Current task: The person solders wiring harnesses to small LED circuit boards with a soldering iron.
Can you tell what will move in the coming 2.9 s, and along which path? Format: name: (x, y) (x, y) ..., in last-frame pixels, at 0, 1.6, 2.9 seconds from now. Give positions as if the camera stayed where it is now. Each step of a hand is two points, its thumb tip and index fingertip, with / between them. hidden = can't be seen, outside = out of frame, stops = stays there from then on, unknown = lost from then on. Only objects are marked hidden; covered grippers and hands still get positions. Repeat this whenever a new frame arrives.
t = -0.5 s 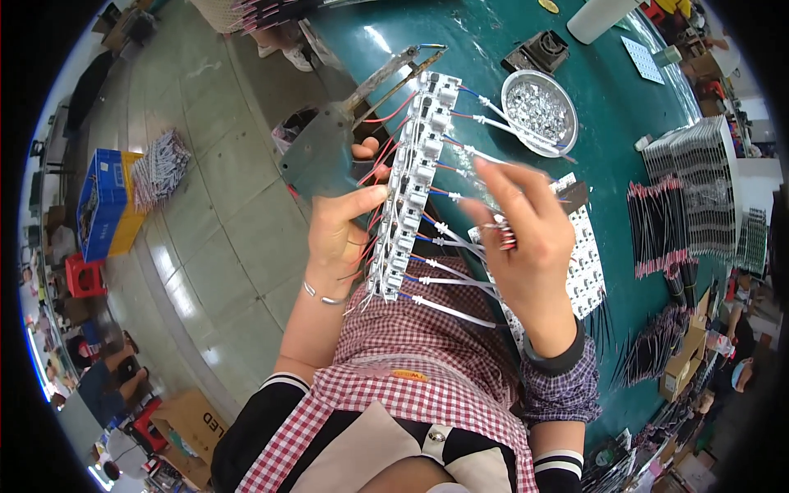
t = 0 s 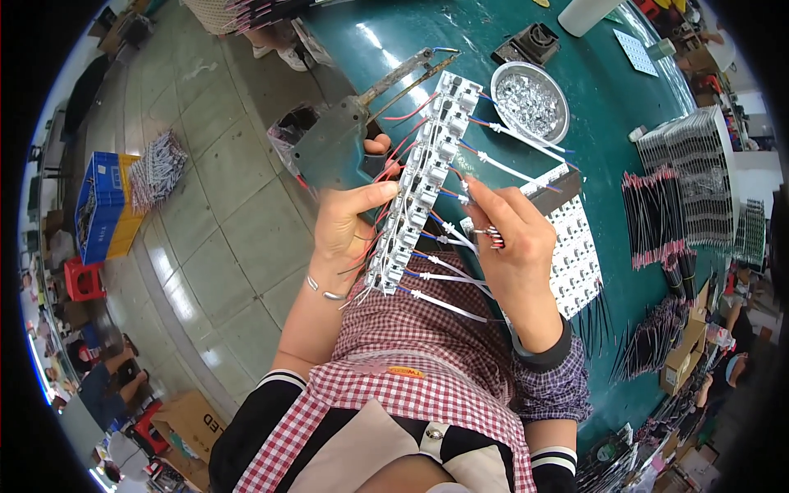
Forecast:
LED circuit board strip with wires: (423, 182) (427, 168) (437, 158)
teal soldering gun: (335, 145) (333, 177) hidden
bunch of black wires with red tips: (491, 235) (440, 305) (470, 275)
left hand: (393, 189)/(374, 145) (386, 215)/(365, 170) unknown
right hand: (476, 209)/(470, 178) (436, 278)/(426, 258) (438, 262)/(453, 235)

